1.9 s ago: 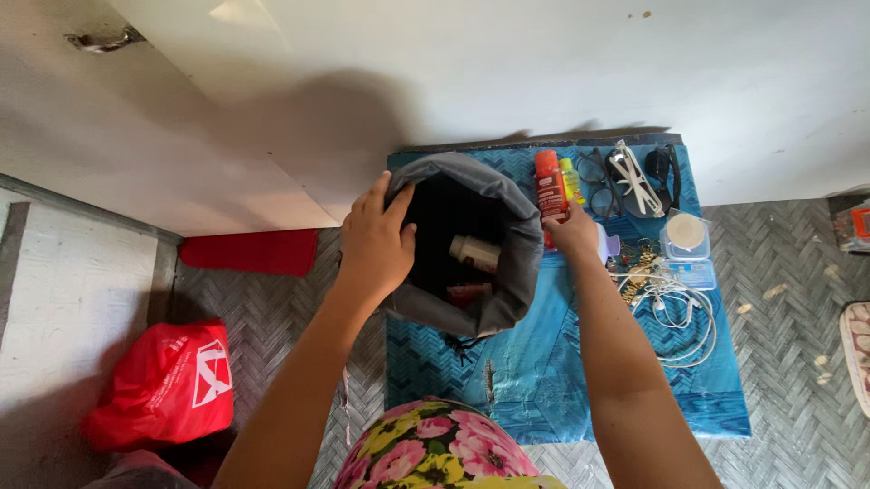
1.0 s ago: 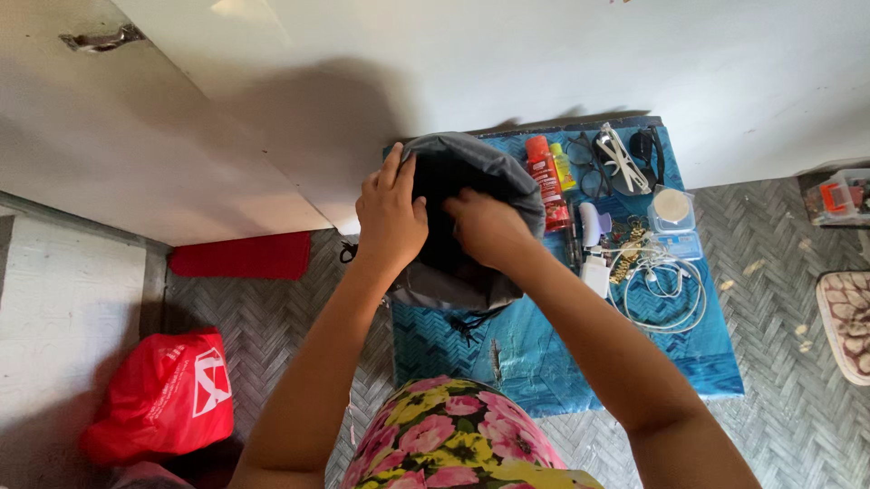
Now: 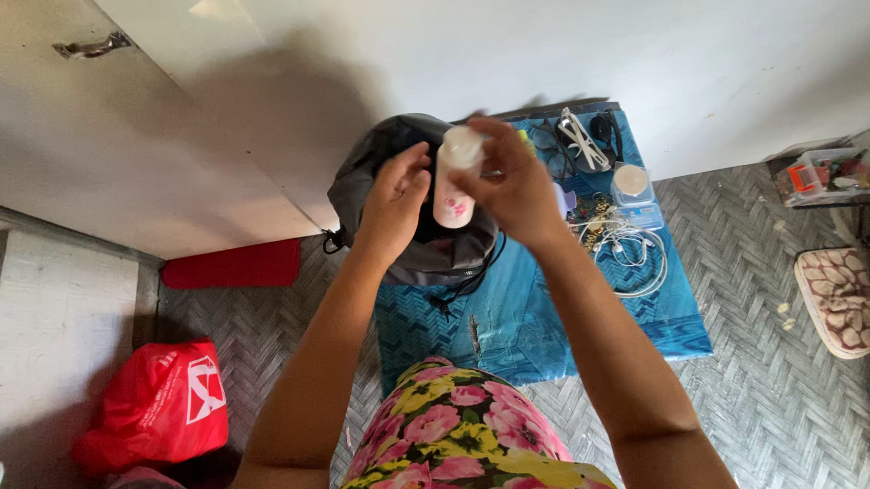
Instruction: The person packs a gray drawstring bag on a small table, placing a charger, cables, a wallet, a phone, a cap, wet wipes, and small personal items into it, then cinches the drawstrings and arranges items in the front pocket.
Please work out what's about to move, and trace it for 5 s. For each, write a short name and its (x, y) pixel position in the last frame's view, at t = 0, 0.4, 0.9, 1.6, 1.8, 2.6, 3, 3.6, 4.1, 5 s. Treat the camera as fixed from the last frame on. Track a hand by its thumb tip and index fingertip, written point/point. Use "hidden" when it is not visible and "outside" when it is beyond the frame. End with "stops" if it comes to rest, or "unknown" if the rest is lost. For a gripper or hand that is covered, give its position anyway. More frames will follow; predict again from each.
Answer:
gray drawstring bag: (408, 201) (408, 201) (408, 201) (408, 201) (430, 194) (449, 191) (452, 192) (448, 197) (442, 196) (432, 196)
white powder bottle with pink label: (457, 177) (528, 151) (573, 130) (560, 144) (531, 165) hidden hidden hidden hidden hidden
small pink bottle with red cap: (459, 233) (459, 233) (459, 233) (459, 233) (459, 233) (459, 233) (459, 233) (459, 233) (451, 225) (436, 210)
left hand: (426, 175)/(426, 150) (486, 177)/(505, 158) (537, 172)/(544, 135) (426, 166)/(420, 151) (401, 188)/(393, 174) (400, 213)/(381, 167) (404, 219)/(381, 170) (395, 232)/(383, 174) (381, 227)/(371, 175) (396, 205)/(379, 171)
right hand: (455, 178)/(475, 128) (544, 132)/(562, 84) (588, 164)/(601, 119) (563, 167)/(576, 145) (532, 181)/(550, 162) (510, 190)/(521, 185) (510, 195)/(526, 187) (537, 127)/(547, 108) (439, 232)/(434, 229) (435, 224)/(435, 198)

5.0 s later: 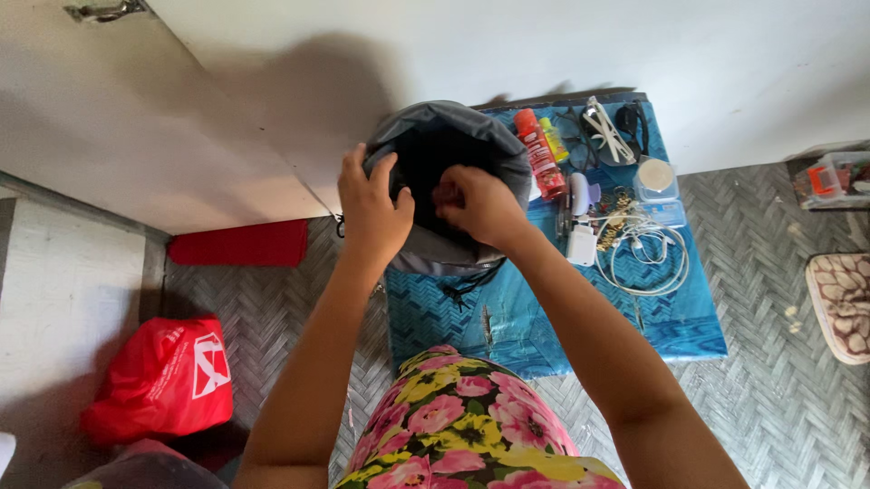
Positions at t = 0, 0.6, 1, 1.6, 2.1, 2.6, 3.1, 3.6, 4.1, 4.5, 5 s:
gray drawstring bag: (442, 183) (435, 179) (435, 179) (435, 179) (435, 179) (437, 186) (443, 183) (445, 186) (443, 185) (437, 199) (432, 229)
small pink bottle with red cap: (446, 198) (548, 176) (617, 184) (691, 193) (601, 199) (546, 227) (541, 214) (530, 210) stops
left hand: (405, 191)/(390, 155) (514, 201)/(518, 178) (553, 203)/(553, 179) (620, 163)/(617, 121) (481, 154)/(479, 135) (396, 212)/(372, 159) (393, 224)/(384, 165) (399, 202)/(398, 174) (380, 218)/(393, 167) (368, 227)/(370, 171) (366, 261)/(366, 206)
right hand: (444, 212)/(445, 186) (541, 152)/(548, 129) (610, 176)/(613, 144) (603, 213)/(612, 184) (575, 216)/(576, 210) (538, 241)/(544, 249) (544, 233)/(553, 230) (546, 194)/(556, 189) (492, 216)/(483, 170) (513, 220)/(509, 169) (511, 249)/(497, 201)

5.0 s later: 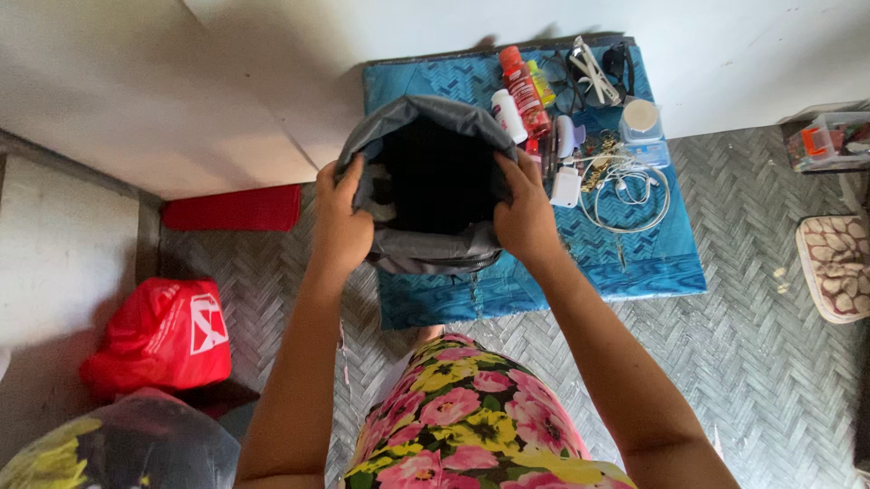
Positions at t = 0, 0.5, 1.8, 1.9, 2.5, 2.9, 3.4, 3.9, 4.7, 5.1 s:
gray drawstring bag: (428, 183) (427, 179) (408, 198) stops
black Zara cap: (438, 177) (400, 171) (435, 142) (458, 133) (471, 119) (508, 76) (547, 65) (539, 67) (568, 21) outside
left hand: (358, 216)/(359, 156) (371, 213)/(364, 156) (405, 149)/(394, 108) (408, 137)/(398, 94) (445, 124)/(460, 93) (441, 102)/(448, 64) (454, 106)/(463, 70) (432, 119)/(440, 82) (460, 77)/(466, 55) (485, 88)/(478, 59)
right hand: (511, 207)/(499, 155) (419, 196)/(429, 165) (554, 180)/(574, 135) (579, 181)/(597, 134) (576, 180)/(587, 141) (630, 157)/(606, 121) (591, 103)/(560, 84) (656, 63)/(630, 45) (643, 86)/(599, 81) (617, 104)/(624, 70)

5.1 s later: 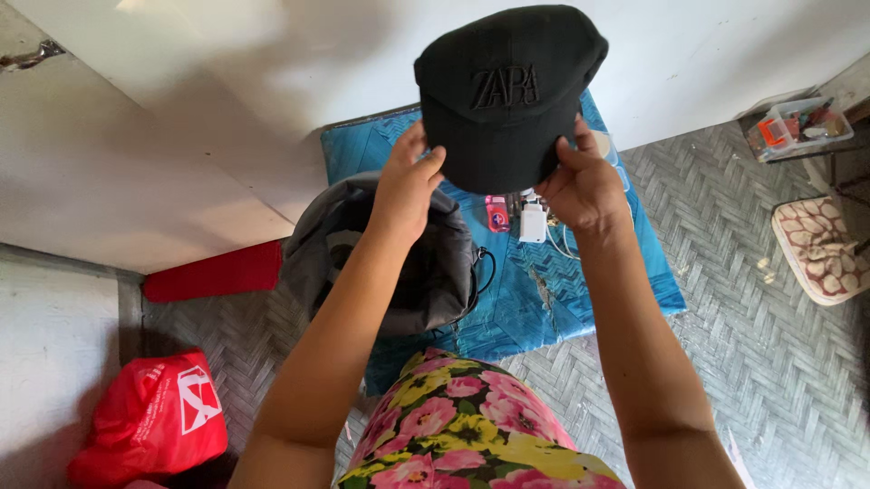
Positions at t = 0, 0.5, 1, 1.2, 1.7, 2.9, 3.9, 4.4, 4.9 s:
black Zara cap: (506, 98) (494, 97) (491, 130) (491, 137) stops
black zigzag-patterned wallet: hidden (390, 246) (390, 246) (390, 246) (390, 246) hidden (362, 202) (408, 170) (479, 169)
left hand: (439, 149)/(429, 123) (326, 182)/(321, 152) (301, 195)/(308, 176) (300, 198)/(310, 180) (335, 224)/(330, 211) (334, 262)/(324, 208) (350, 211)/(331, 190) (396, 163)/(407, 156) (471, 183)/(469, 152)
right hand: (564, 142)/(563, 111) (533, 137)/(535, 115) (531, 169)/(532, 151) (533, 172)/(533, 163) (538, 159)/(544, 149) (407, 261)/(402, 251) (411, 193)/(388, 173) (435, 236)/(416, 224) (498, 201)/(491, 148)

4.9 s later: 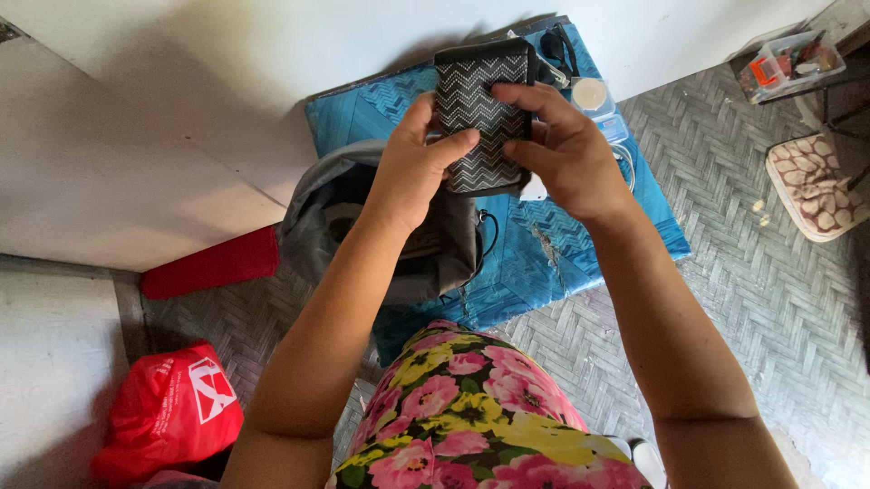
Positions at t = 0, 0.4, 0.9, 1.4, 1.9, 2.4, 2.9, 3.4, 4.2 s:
gray drawstring bag: (381, 231) (381, 231) (381, 231) (396, 216) (398, 212) (399, 202) stops
black zigzag-patterned wallet: (483, 120) (555, 108) (528, 185) (489, 179) (481, 176) (481, 171) (481, 163) stops
phone in cream line-art case: (421, 238) (421, 238) (421, 238) (421, 238) (421, 238) (421, 238) hidden hidden (397, 193)
left hand: (475, 135)/(470, 104) (418, 133)/(403, 97) (336, 175)/(329, 161) (324, 186)/(307, 150) (312, 198)/(310, 183) (355, 232)/(332, 165) (352, 231)/(347, 154) (354, 231)/(352, 153) (357, 225)/(350, 154)
right hand: (505, 151)/(495, 93) (564, 126)/(571, 73) (536, 195)/(531, 163) (504, 176)/(476, 164) (497, 164)/(487, 160) (456, 121)/(446, 112) (416, 231)/(420, 220) (405, 224)/(401, 197) (415, 203)/(412, 190)

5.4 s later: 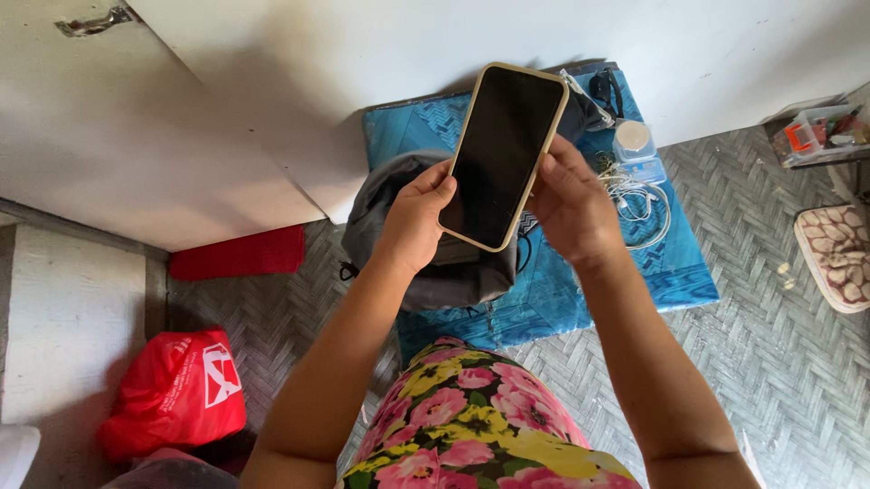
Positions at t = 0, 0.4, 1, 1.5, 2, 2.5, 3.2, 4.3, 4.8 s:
gray drawstring bag: (432, 242) (432, 242) (432, 226) (439, 224) (441, 224) (442, 222) (434, 233) (440, 231) (436, 246)
phone in cream line-art case: (503, 156) (526, 159) (539, 76) (494, 144) (488, 161) (488, 158) (464, 139) stops
wrapped toilet paper roll: (405, 228) (405, 228) (405, 228) (405, 228) (405, 228) (405, 228) (405, 228) (416, 213) (461, 193)
left hand: (451, 175)/(467, 161) (488, 185)/(503, 207) (404, 167)/(407, 157) (387, 199)/(390, 170) (393, 202)/(390, 173) (386, 201)/(394, 177) (382, 228)/(392, 187) (393, 219)/(400, 171) (390, 175)/(389, 162)
right hand: (549, 156)/(529, 130) (525, 183)/(504, 152) (553, 96)/(548, 91) (505, 153)/(507, 135) (499, 167)/(504, 154) (502, 164)/(512, 150) (438, 202)/(425, 188) (410, 244)/(429, 195) (477, 201)/(509, 158)

